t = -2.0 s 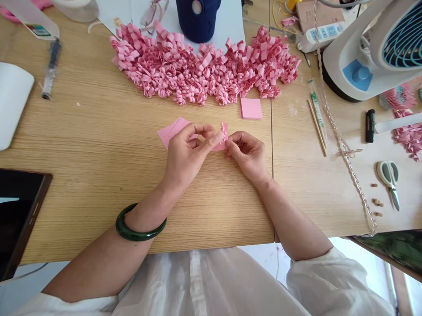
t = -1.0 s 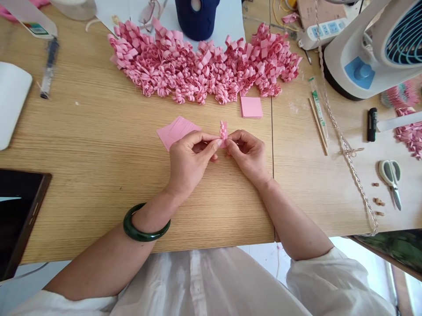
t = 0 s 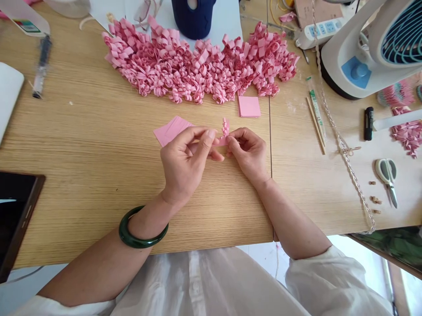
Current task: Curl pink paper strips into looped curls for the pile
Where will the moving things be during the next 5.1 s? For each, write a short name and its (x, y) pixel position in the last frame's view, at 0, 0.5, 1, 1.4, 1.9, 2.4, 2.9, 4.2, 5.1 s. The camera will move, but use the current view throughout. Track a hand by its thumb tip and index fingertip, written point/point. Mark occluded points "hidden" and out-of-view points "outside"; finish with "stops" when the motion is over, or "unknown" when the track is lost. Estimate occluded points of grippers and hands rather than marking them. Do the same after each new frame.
pink fringed paper piece with curls: (225, 133) (223, 133) (221, 134) (219, 134) (221, 133) (221, 131) (220, 136) (219, 146) (231, 137)
thin wooden curling stick: (216, 145) (206, 143) (206, 144) (205, 142) (204, 144) hidden hidden hidden hidden
left hand: (217, 129)/(217, 136) (223, 139)/(223, 136) (219, 141)/(221, 144) (217, 141)/(217, 142) (218, 138)/(218, 144) (217, 141)/(222, 138) (215, 141)/(217, 147) (228, 147)/(225, 135) (223, 142)/(220, 131)
right hand: (225, 135)/(228, 142) (220, 137)/(225, 143) (219, 139)/(223, 145) (220, 141)/(220, 143) (217, 141)/(221, 143) (220, 137)/(224, 141) (216, 142)/(220, 144) (224, 136)/(223, 143) (237, 128)/(236, 131)

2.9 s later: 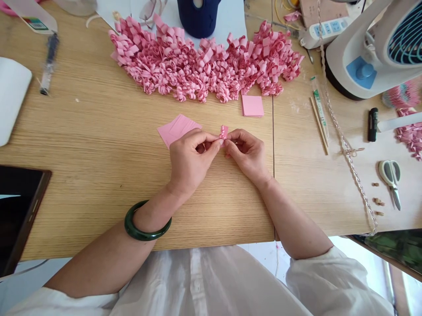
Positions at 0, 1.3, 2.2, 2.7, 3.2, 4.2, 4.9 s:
pink fringed paper piece with curls: (224, 134) (222, 145) (235, 136) (241, 136) (245, 143) stops
left hand: (218, 140)/(220, 145) (231, 146)/(228, 134) (226, 141)/(223, 130) (224, 138)/(225, 132) (224, 140)/(227, 141) (220, 140)/(222, 144) (219, 134)/(221, 138)
right hand: (219, 141)/(223, 143) (228, 135)/(226, 142) (241, 127)/(239, 130) (227, 136)/(233, 139) (225, 137)/(230, 140) (221, 140)/(227, 141) (224, 137)/(228, 141)

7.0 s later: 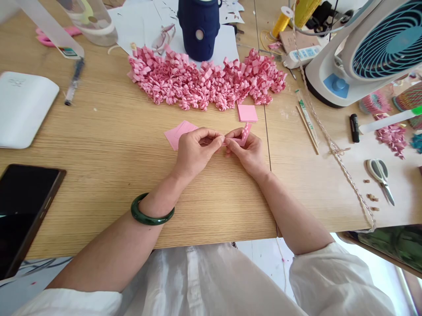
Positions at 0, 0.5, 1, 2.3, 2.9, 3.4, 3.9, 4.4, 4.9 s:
pink fringed paper piece with curls: (244, 135) (245, 135) (244, 136) (236, 142) (248, 132) (245, 132) (242, 132) (240, 133) (240, 140)
right hand: (222, 138)/(227, 141) (223, 137)/(228, 140) (222, 138)/(227, 142) (224, 136)/(223, 137) (225, 130)/(228, 136) (224, 132)/(226, 136) stops

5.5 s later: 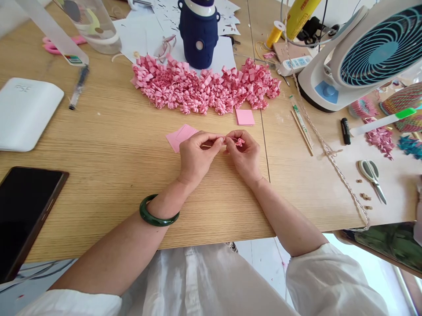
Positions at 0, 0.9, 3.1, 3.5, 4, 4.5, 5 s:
pink fringed paper piece with curls: (239, 142) (239, 143) (247, 138) (248, 138) (245, 136) (242, 142) (241, 141)
right hand: (225, 138)/(226, 139) (226, 139)/(226, 140) (232, 152)/(232, 155) (233, 147)/(233, 150) (227, 140)/(228, 142) (224, 138)/(225, 141) (222, 140)/(226, 143)

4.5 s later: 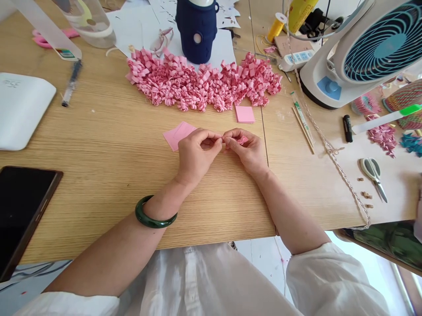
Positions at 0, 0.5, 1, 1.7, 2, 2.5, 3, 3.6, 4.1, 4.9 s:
left hand: (220, 139)/(222, 141) (220, 139)/(221, 142) (215, 139)/(216, 143) (222, 138)/(229, 133) (221, 136)/(225, 134) (224, 138)/(227, 138) (221, 135)/(220, 140) (219, 132)/(219, 141) (216, 134)/(218, 141) (220, 135)/(224, 139)

